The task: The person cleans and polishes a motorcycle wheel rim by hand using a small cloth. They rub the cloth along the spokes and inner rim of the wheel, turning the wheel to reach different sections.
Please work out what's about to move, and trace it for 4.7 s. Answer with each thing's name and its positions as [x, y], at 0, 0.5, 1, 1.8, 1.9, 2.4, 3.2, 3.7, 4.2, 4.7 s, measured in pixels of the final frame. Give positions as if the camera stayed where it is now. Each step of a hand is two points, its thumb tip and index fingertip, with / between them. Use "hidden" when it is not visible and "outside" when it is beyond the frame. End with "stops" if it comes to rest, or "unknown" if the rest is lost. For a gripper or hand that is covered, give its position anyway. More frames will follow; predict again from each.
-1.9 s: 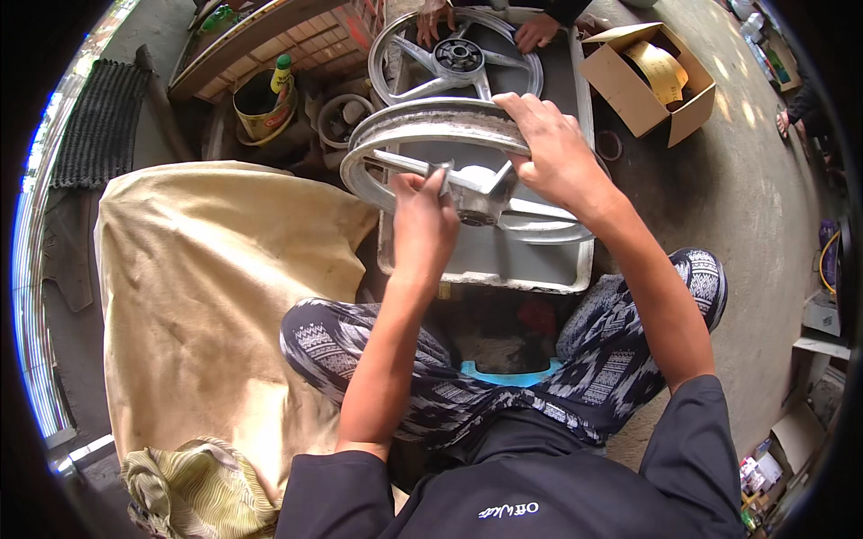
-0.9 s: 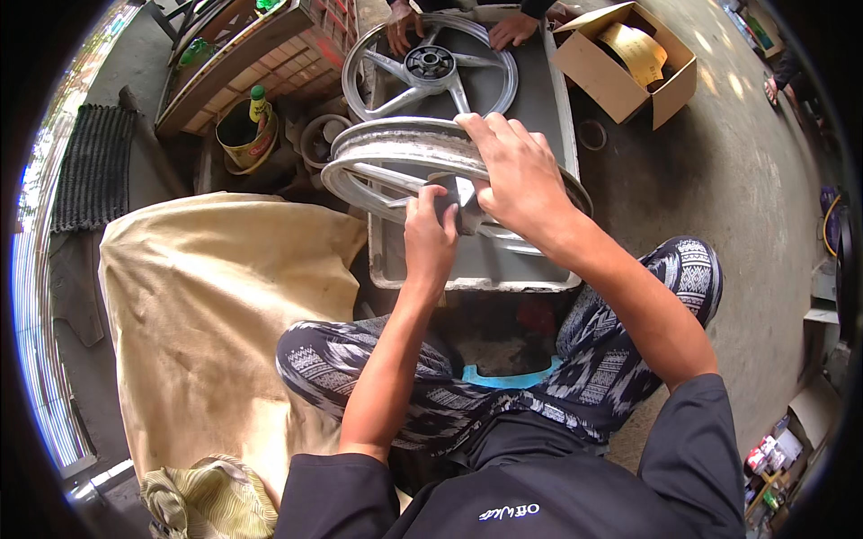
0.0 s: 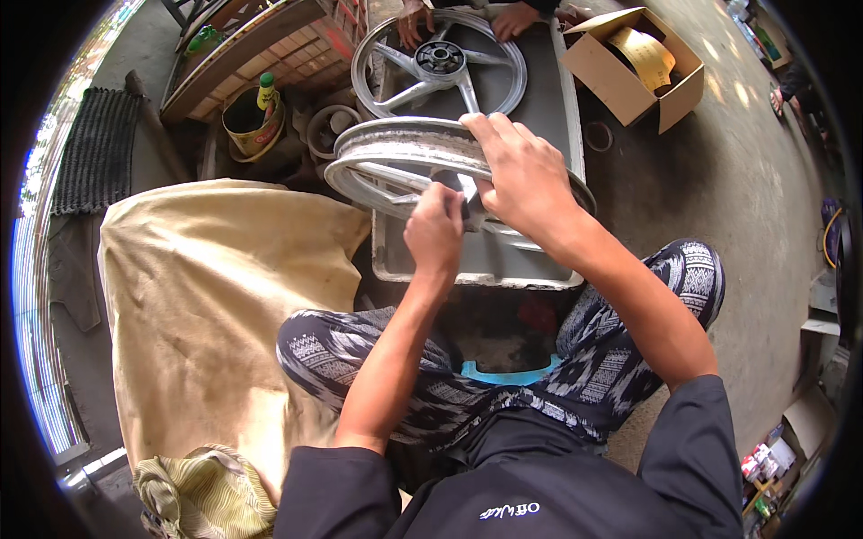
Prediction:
silver spoked motorcycle wheel rim: [460, 186] [458, 187] [454, 182] [457, 187] [455, 186] [456, 182] [454, 181] [454, 183] [453, 185] [441, 214]
small dark gray polishing cloth: [449, 186] [447, 187] [441, 185] [446, 186] [431, 181] [421, 180] [440, 177] [453, 189] [453, 194] [462, 222]
left hand: [458, 192]/[447, 198] [457, 192]/[444, 197] [449, 186]/[440, 189] [455, 189]/[444, 195] [445, 183]/[434, 189] [432, 177]/[421, 184] [455, 186]/[449, 171] [457, 219]/[464, 189] [467, 220]/[467, 196] [483, 239]/[473, 216]
right hand: [487, 176]/[472, 125] [467, 178]/[471, 126] [456, 172]/[470, 120] [460, 178]/[471, 127] [458, 177]/[467, 126] [472, 175]/[472, 123] [468, 172]/[474, 123] [458, 167]/[468, 123] [464, 170]/[465, 121] [493, 214]/[479, 165]

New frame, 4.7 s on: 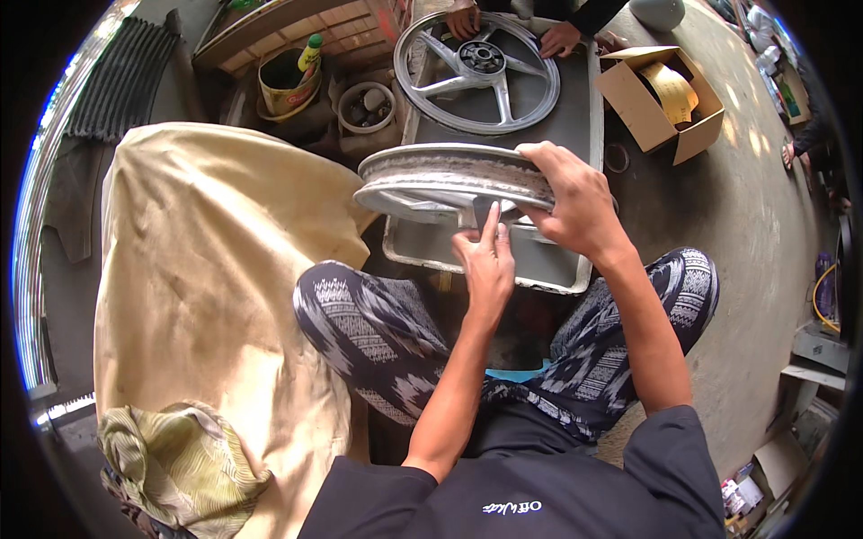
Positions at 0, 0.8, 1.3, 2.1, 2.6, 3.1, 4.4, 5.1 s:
small dark gray polishing cloth: [485, 210] [500, 205] [503, 206] [493, 198] [496, 193] [501, 205] [517, 202] [508, 202]
left hand: [503, 229]/[496, 207] [512, 221]/[506, 202] [513, 221]/[512, 202] [492, 213]/[511, 202] [494, 197]/[520, 204] [499, 223]/[517, 214] [515, 213]/[524, 198] [506, 209]/[509, 195]
right hand: [526, 201]/[523, 153] [525, 207]/[541, 154] [525, 216]/[550, 161] [504, 201]/[532, 151] [503, 200]/[531, 151] [509, 198]/[539, 151] [512, 189]/[541, 148] [509, 189]/[539, 146]

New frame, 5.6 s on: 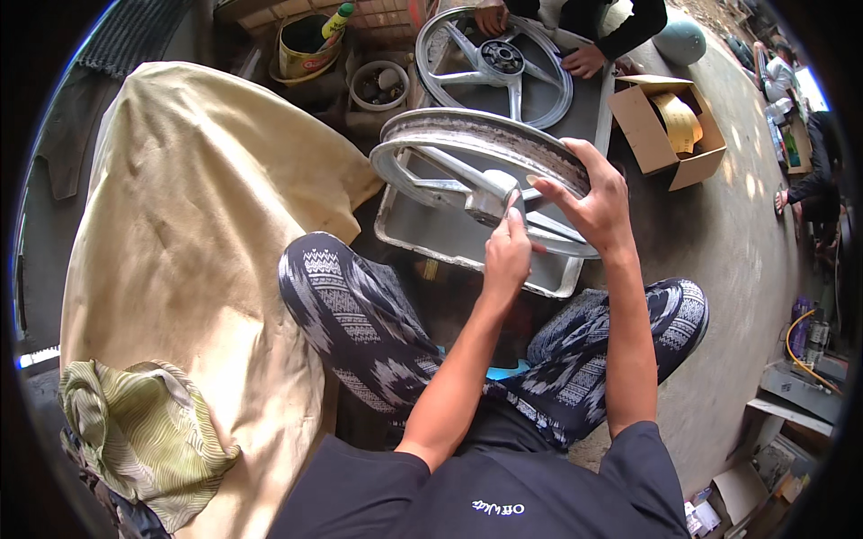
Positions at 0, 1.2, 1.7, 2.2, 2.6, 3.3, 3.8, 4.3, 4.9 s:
small dark gray polishing cloth: [514, 202] [517, 200] [513, 204] [529, 206] [516, 197] [553, 204] [555, 202] [559, 196] hidden
left hand: [517, 207]/[514, 199] [522, 200]/[527, 202] [511, 201]/[514, 197] [520, 205]/[532, 218] [520, 195]/[531, 207] [551, 206]/[549, 185] [551, 204]/[552, 183] [562, 205]/[552, 183] [563, 205]/[555, 184]
right hand: [530, 182]/[560, 147] [530, 182]/[559, 147] [527, 183]/[557, 148] [529, 186]/[557, 151] [573, 163]/[559, 145] [604, 166]/[561, 146] [597, 162]/[561, 145] [598, 157]/[566, 143] [600, 152]/[566, 144]

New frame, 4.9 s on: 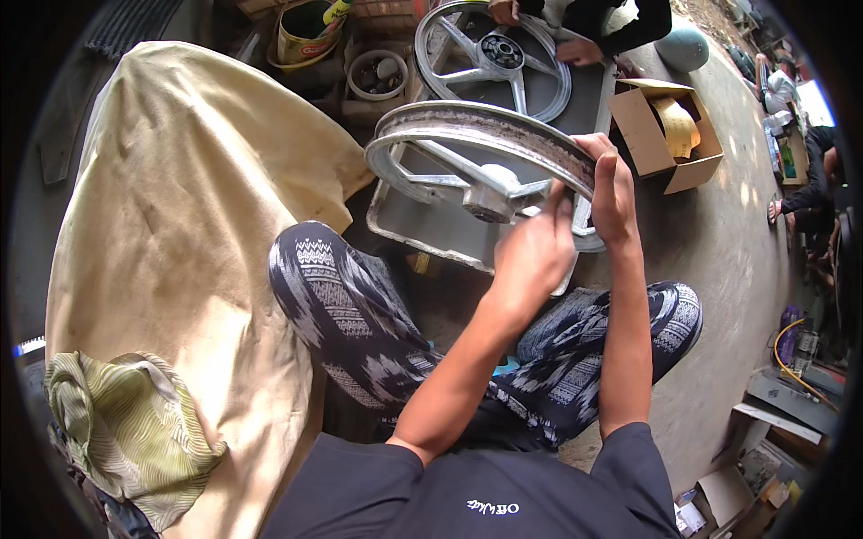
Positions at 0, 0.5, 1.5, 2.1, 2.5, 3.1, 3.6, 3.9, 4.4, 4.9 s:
small dark gray polishing cloth: hidden hidden hidden [556, 186] [545, 182] hidden hidden hidden hidden [512, 186]
left hand: [563, 201]/[555, 179] [563, 195]/[563, 176] [563, 194]/[561, 179] [548, 198]/[542, 181] [535, 180]/[534, 169] [552, 188]/[542, 163] [561, 195]/[557, 167] [556, 198]/[547, 169] [537, 200]/[528, 179] [524, 201]/[516, 184]
right hand: [606, 149]/[569, 140] [602, 142]/[570, 138] [594, 133]/[572, 139] [596, 130]/[575, 136] [592, 132]/[571, 136] [587, 130]/[568, 137] stops

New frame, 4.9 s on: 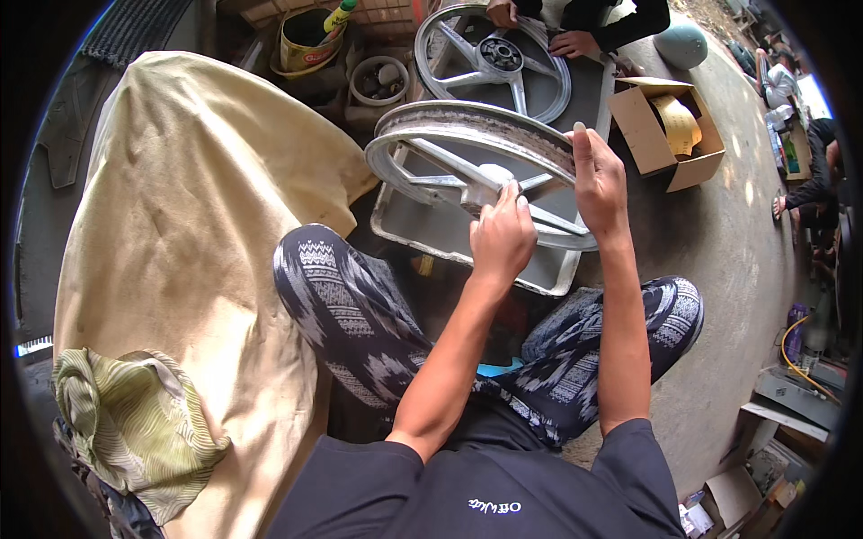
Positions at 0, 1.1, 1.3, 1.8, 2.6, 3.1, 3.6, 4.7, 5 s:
right hand: [581, 132]/[571, 150] [574, 136]/[569, 157] [572, 137]/[568, 158] [572, 139]/[569, 159] [567, 140]/[563, 156] [566, 141]/[561, 155] stops

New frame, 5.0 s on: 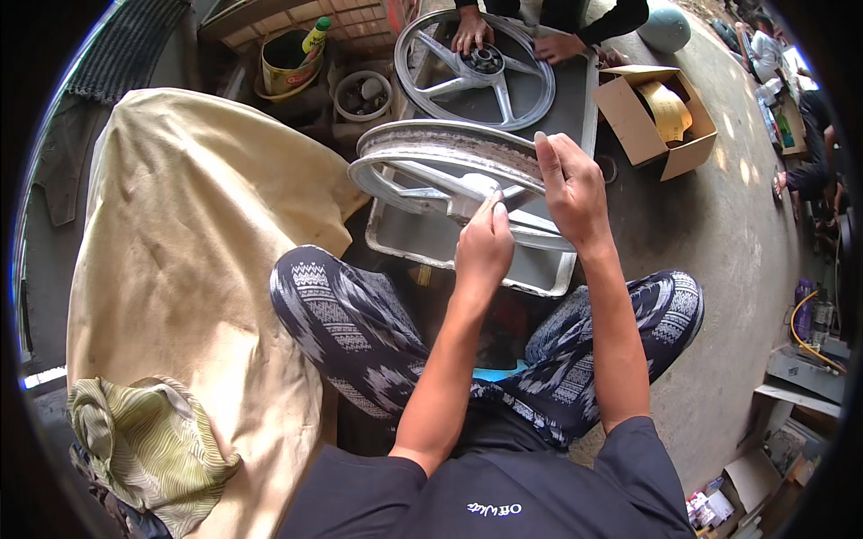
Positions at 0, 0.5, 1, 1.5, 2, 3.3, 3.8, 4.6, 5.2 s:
small dark gray polishing cloth: [499, 197] [514, 197] [516, 197] [491, 192] [504, 196] [527, 196] [497, 193] [522, 199] [506, 200]

